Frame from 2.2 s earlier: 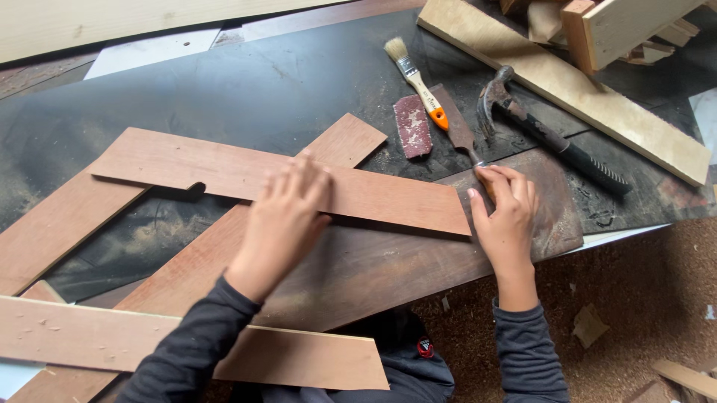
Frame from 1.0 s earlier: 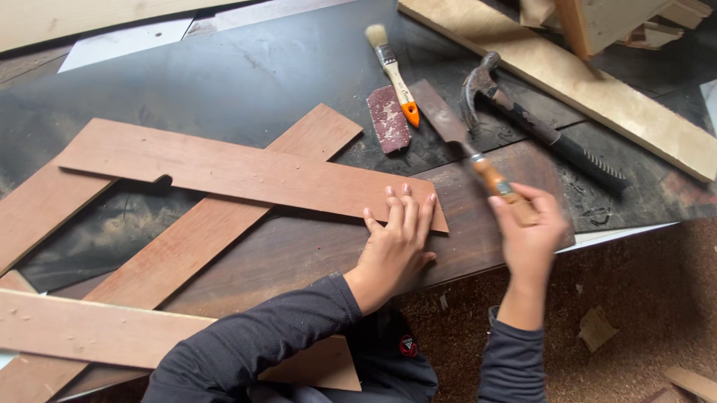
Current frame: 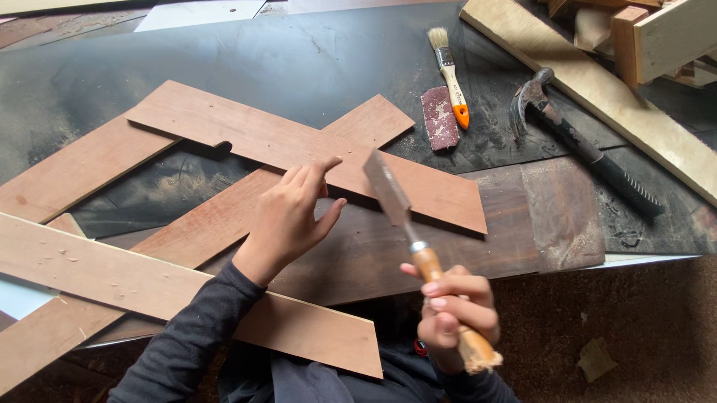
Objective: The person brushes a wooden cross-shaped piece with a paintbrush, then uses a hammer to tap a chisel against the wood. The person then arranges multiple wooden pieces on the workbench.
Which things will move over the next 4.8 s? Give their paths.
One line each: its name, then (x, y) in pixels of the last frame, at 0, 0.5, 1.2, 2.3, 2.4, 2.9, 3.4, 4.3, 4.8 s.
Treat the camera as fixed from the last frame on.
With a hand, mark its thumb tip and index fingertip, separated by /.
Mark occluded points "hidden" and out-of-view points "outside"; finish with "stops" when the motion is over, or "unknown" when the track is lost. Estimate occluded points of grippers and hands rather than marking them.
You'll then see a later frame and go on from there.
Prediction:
chisel with wooden handle: (418, 246) (444, 261) (511, 280) (506, 250) (508, 249) (516, 253) (513, 241) (341, 206) (303, 193)
claw hammer with black grip: (576, 141) (576, 141) (576, 141) (557, 138) (560, 141) (617, 152) (617, 169) (444, 195) (417, 218)
left hand: (340, 199)/(335, 160) (451, 259)/(481, 231) (509, 271)/(555, 256) (503, 251)/(530, 247) (506, 252)/(530, 248) (523, 254)/(532, 250) (530, 270)/(516, 240) (376, 234)/(342, 208) (341, 220)/(314, 199)
right hand: (453, 317)/(450, 296) (472, 310)/(472, 286) (497, 314)/(512, 286) (549, 149)/(573, 138) (553, 155)/(578, 145) (608, 166)/(622, 170) (606, 195)/(602, 191) (442, 241)/(434, 229) (413, 259)/(409, 246)

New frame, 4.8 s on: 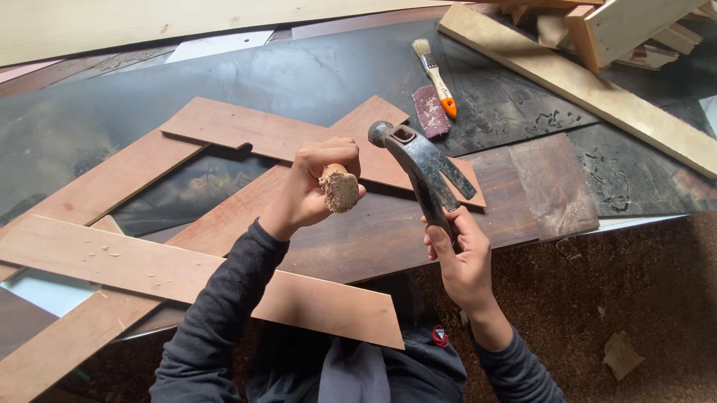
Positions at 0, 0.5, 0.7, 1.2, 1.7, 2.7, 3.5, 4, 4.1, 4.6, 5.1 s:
chisel with wooden handle: (334, 176) (337, 187) (335, 187) (375, 191) (415, 207) (427, 193) (428, 196) (428, 197) (428, 196) (425, 196) (418, 194)
claw hammer with black grip: (429, 196) (419, 212) (420, 216) (432, 234) (482, 254) (532, 248) (527, 246) (534, 251) (534, 251) (541, 255) (562, 273)
left hand: (367, 193)/(342, 182) (371, 202)/(343, 191) (371, 201)/(341, 192) (398, 204)/(377, 194) (425, 212)/(410, 205) (436, 196)/(423, 190) (433, 197)/(422, 191) (433, 195)/(423, 191) (433, 195)/(422, 192) (432, 195)/(420, 192) (427, 193)/(414, 191)
right hand: (431, 227)/(425, 221) (420, 243)/(417, 237) (420, 248)/(418, 241) (429, 259)/(426, 252) (473, 274)/(463, 266) (513, 282)/(500, 265) (515, 277)/(503, 262) (518, 281)/(505, 266) (519, 281)/(506, 266) (521, 287)/(507, 267) (541, 305)/(519, 283)

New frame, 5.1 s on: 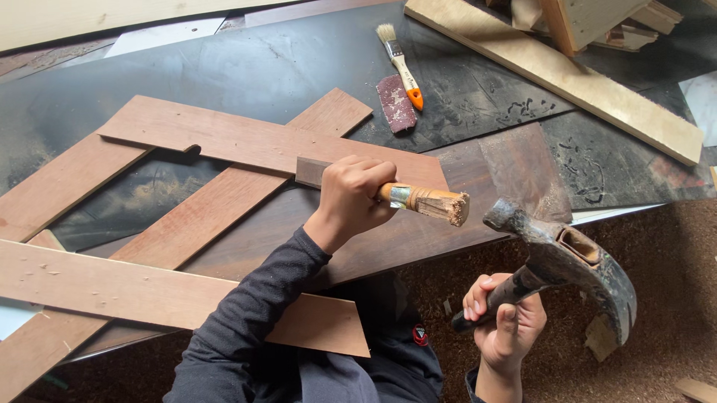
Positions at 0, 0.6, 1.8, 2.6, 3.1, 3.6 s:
chisel with wooden handle: (384, 191) (384, 189) (375, 179) (383, 180) stops
claw hammer with black grip: (525, 280) (519, 264) (514, 247) (529, 256) (582, 276) (532, 256)
right hand: (508, 309)/(488, 285) (507, 304)/(483, 288) (501, 290)/(477, 278) (507, 296)/(486, 273) (559, 304)/(522, 280) (515, 291)/(491, 276)

